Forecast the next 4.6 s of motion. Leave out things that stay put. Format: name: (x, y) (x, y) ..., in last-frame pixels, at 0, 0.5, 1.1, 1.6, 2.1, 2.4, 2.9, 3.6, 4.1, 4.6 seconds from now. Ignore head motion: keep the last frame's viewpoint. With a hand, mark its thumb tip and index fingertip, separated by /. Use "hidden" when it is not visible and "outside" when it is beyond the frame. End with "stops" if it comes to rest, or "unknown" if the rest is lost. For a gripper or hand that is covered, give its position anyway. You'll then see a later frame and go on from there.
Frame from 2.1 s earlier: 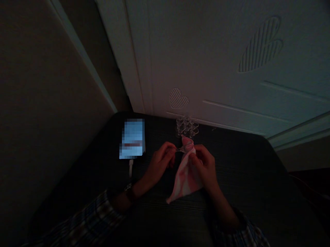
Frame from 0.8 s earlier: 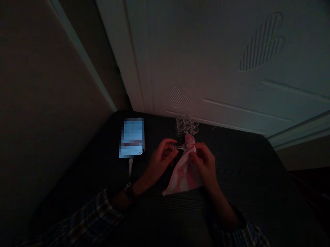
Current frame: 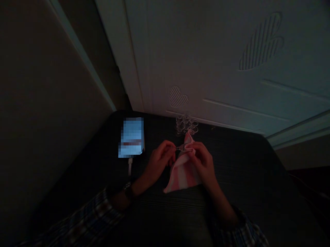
left hand: (175, 149)/(177, 150) (176, 150)/(175, 143) (173, 148)/(176, 149) (176, 150)/(177, 145) (174, 148)/(178, 143) (179, 153)/(181, 149) (175, 148)/(179, 143) (179, 153)/(180, 145) (177, 150)/(179, 147) (176, 149)/(179, 149)

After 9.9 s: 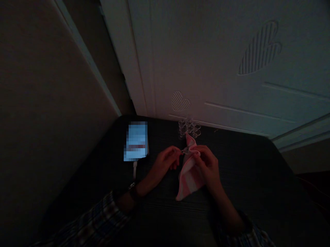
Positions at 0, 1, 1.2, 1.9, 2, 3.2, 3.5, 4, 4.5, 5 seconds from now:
left hand: (180, 152)/(182, 155) (182, 155)/(182, 150) (180, 152)/(181, 156) (182, 155)/(182, 152) (182, 155)/(182, 153) (178, 152)/(182, 153) (178, 152)/(183, 152) (180, 153)/(184, 149) stops

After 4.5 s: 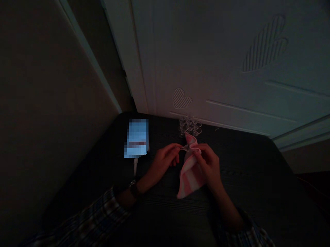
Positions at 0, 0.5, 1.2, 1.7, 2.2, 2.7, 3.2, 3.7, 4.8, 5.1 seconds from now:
small clear stemmed shot glass: (187, 148) (187, 148) (186, 149) (187, 149) (187, 149) (187, 149) (188, 153) (189, 157) (187, 159) (187, 160)
left hand: (179, 149)/(183, 149) (181, 152)/(183, 147) (181, 152)/(184, 149) (181, 151)/(183, 149) (181, 151)/(183, 149) (181, 152)/(184, 149) (184, 157)/(185, 159) (186, 165)/(187, 158) (183, 169)/(185, 160) (182, 171)/(184, 161)
right hand: (196, 153)/(193, 150) (196, 153)/(192, 149) (196, 153)/(192, 150) (195, 153)/(192, 149) (196, 153)/(192, 150) (196, 153)/(192, 150) (199, 155)/(195, 152) (199, 159)/(195, 154) (197, 160)/(193, 155) (197, 162)/(193, 156)

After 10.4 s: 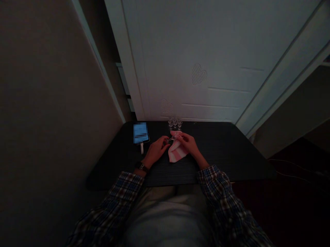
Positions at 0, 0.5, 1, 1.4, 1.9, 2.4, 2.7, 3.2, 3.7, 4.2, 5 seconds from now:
right hand: (179, 137)/(176, 137) (178, 137)/(176, 136) (179, 137)/(176, 137) (179, 137)/(177, 137) (179, 137)/(177, 137) (180, 137)/(177, 137) (180, 137)/(178, 136) (180, 138)/(176, 133) (178, 140)/(174, 134) (176, 144)/(174, 134) (174, 148)/(173, 139)

